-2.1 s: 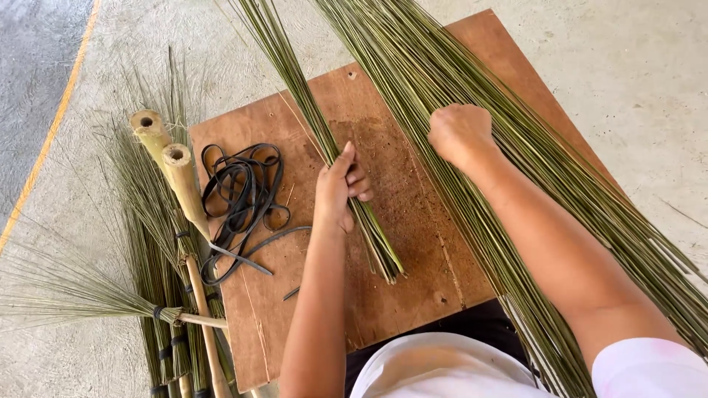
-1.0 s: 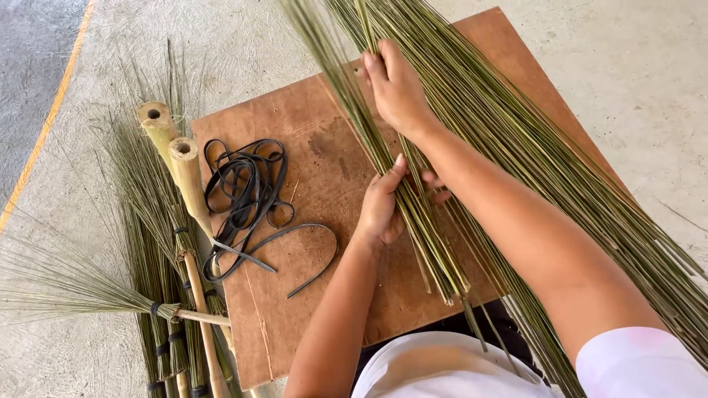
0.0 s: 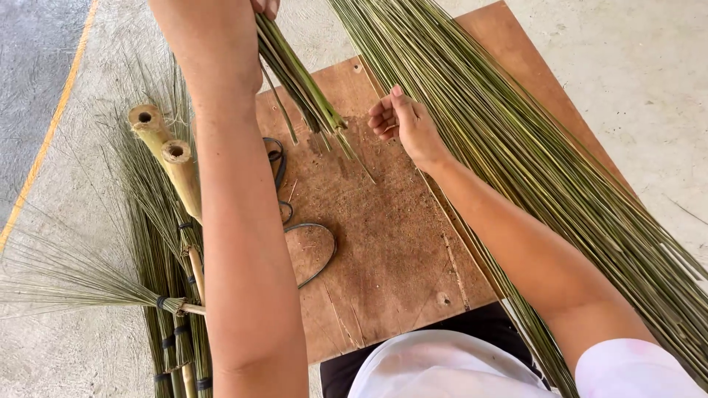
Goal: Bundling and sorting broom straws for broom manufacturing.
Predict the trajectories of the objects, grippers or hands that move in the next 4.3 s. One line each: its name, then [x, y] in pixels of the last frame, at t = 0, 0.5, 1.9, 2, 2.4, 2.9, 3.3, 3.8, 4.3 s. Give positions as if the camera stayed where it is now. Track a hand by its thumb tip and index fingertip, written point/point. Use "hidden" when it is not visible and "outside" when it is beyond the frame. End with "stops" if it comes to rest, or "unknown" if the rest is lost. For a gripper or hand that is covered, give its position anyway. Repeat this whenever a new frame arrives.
bundle of green broom straws: [319, 79] [324, 87] [306, 82] [293, 97] [272, 77] [271, 81] [275, 80] [275, 84] [284, 75]
right hand: [396, 90]/[373, 119] [395, 101]/[372, 134] [334, 172]/[328, 141] [340, 205]/[332, 193] [319, 181]/[318, 158] [402, 155]/[427, 158] [421, 154]/[430, 164] [418, 154]/[424, 164] [386, 24]/[385, 35]

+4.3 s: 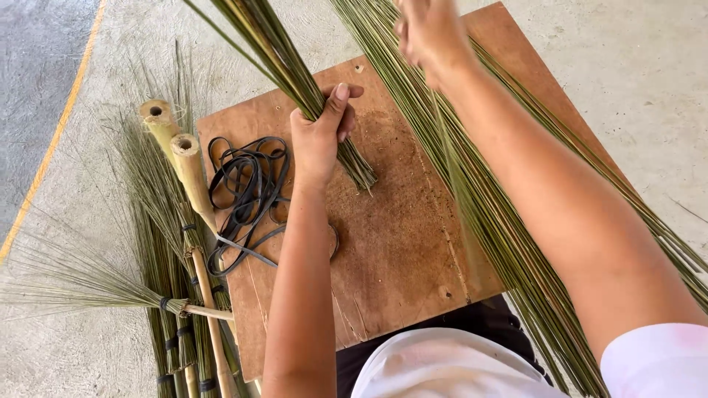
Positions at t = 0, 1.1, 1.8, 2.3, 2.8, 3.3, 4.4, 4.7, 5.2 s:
bundle of green broom straws: [293, 75] [313, 61] [299, 87] [266, 96] [279, 95] [346, 98] [384, 119] [302, 48] [299, 69]
left hand: [344, 86]/[359, 95] [345, 57]/[354, 48] [347, 104]/[355, 109] [314, 101]/[319, 133] [328, 100]/[338, 121] [383, 103]/[395, 111] [416, 142]/[428, 125] [333, 37]/[341, 29] [349, 62]/[335, 69]
right hand: [392, 26]/[391, 37] outside [321, 185]/[317, 164] [422, 147]/[437, 151] [429, 110]/[437, 125] [403, 57]/[394, 65] outside/[383, 8] [372, 62]/[358, 80] [325, 161]/[330, 150]

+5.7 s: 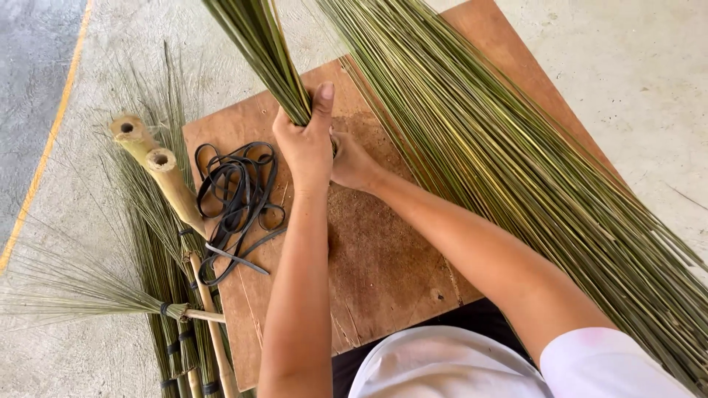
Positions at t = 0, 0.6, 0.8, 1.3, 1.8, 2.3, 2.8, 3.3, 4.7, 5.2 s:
bundle of green broom straws: [283, 83] [273, 78] [274, 80] [277, 85] [253, 69] [262, 75] [266, 89] [264, 91] [278, 83] [275, 87]
left hand: [330, 86]/[323, 110] [324, 98]/[326, 125] [323, 91]/[326, 127] [330, 106]/[330, 134] [348, 145]/[343, 88] [341, 115]/[338, 138] [339, 115]/[331, 141] [340, 115]/[331, 143] [341, 108]/[335, 130] [341, 110]/[336, 130]
right hand: [306, 166]/[306, 156] [314, 170]/[314, 157] [312, 170]/[316, 168] [316, 167]/[317, 153] [306, 186]/[301, 163] [346, 195]/[341, 159] [410, 158]/[428, 161] [404, 146]/[426, 154] [391, 112]/[392, 127] [388, 161]/[403, 173]

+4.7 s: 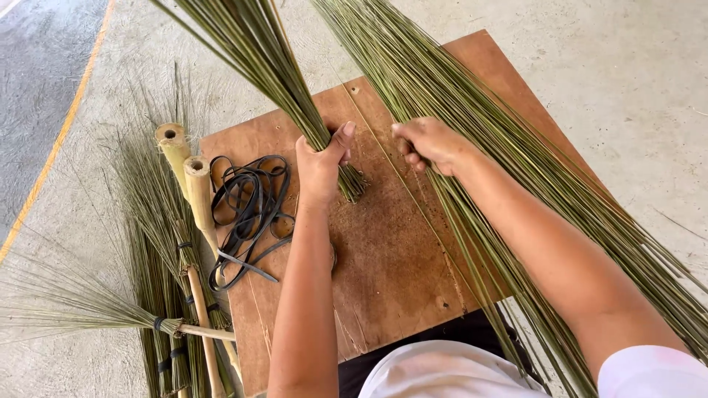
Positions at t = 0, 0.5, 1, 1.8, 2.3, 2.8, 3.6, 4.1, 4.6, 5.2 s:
bundle of green broom straws: [292, 97] [289, 101] [353, 101] [316, 121] [360, 131] [309, 135] [203, 135] [307, 67] [316, 52] [266, 58]
left hand: [351, 123]/[344, 143] [351, 125]/[344, 144] [391, 129]/[394, 120] [363, 141]/[376, 150] [403, 163]/[410, 171] [379, 163]/[388, 170] [280, 131]/[291, 133] [341, 56]/[340, 28] [342, 35]/[348, 41] [289, 42]/[291, 43]
right hand: [395, 128]/[395, 143] [389, 175]/[404, 187] [397, 9]/[388, 32] [341, 181]/[342, 184] [390, 173]/[382, 172] [395, 163]/[401, 175] [368, 142]/[376, 138] unknown

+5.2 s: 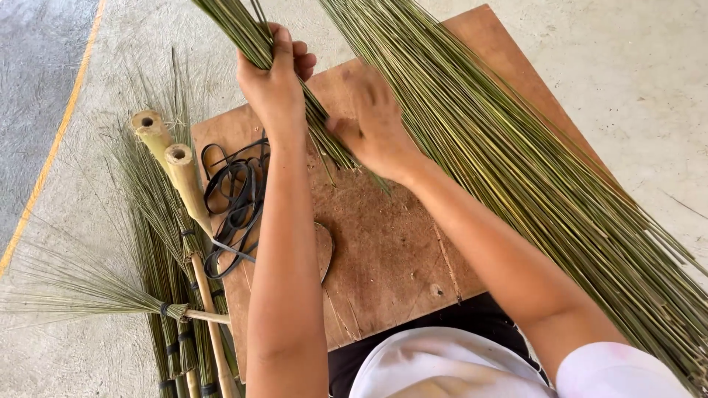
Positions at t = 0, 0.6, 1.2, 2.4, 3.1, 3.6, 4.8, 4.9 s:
bundle of green broom straws: [259, 50] [290, 64] [275, 80] [284, 92] [272, 74] [289, 68] [281, 52] [277, 48]
left hand: [282, 32]/[284, 34] [334, 63]/[316, 66] [333, 97]/[328, 89] [340, 108]/[330, 123] [329, 87]/[328, 102] [338, 95]/[331, 115] [318, 57]/[307, 49] [317, 52]/[305, 56]
right hand: [323, 129]/[342, 59] [305, 156]/[303, 133] [308, 178]/[310, 155] [311, 167]/[326, 106] [318, 154]/[319, 126] [316, 159]/[327, 124] [291, 163]/[301, 103] [290, 153]/[297, 116]

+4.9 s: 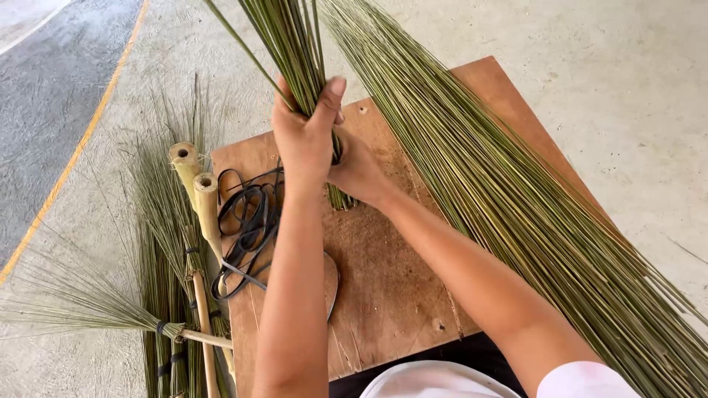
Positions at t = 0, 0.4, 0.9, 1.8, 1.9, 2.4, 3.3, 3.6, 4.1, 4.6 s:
bundle of green broom straws: [304, 77] [308, 80] [291, 68] [288, 78] [285, 79] [301, 86] [301, 94] [299, 95] [307, 108] [313, 121]
left hand: [342, 85]/[330, 87] [328, 39]/[315, 13] [320, 45]/[329, 40] [326, 91]/[327, 90] [325, 79]/[321, 86] [347, 96]/[340, 101] [356, 128]/[347, 132] [349, 119]/[341, 125] [359, 139]/[351, 150] [356, 152]/[350, 165]
right hand: [306, 172]/[314, 139] [308, 166]/[310, 159] [314, 177]/[315, 171] [318, 203]/[322, 179] [321, 194]/[337, 169] [322, 193]/[326, 185] [319, 191]/[325, 172] [316, 189]/[322, 180] [325, 197]/[328, 176] [418, 179]/[440, 181]

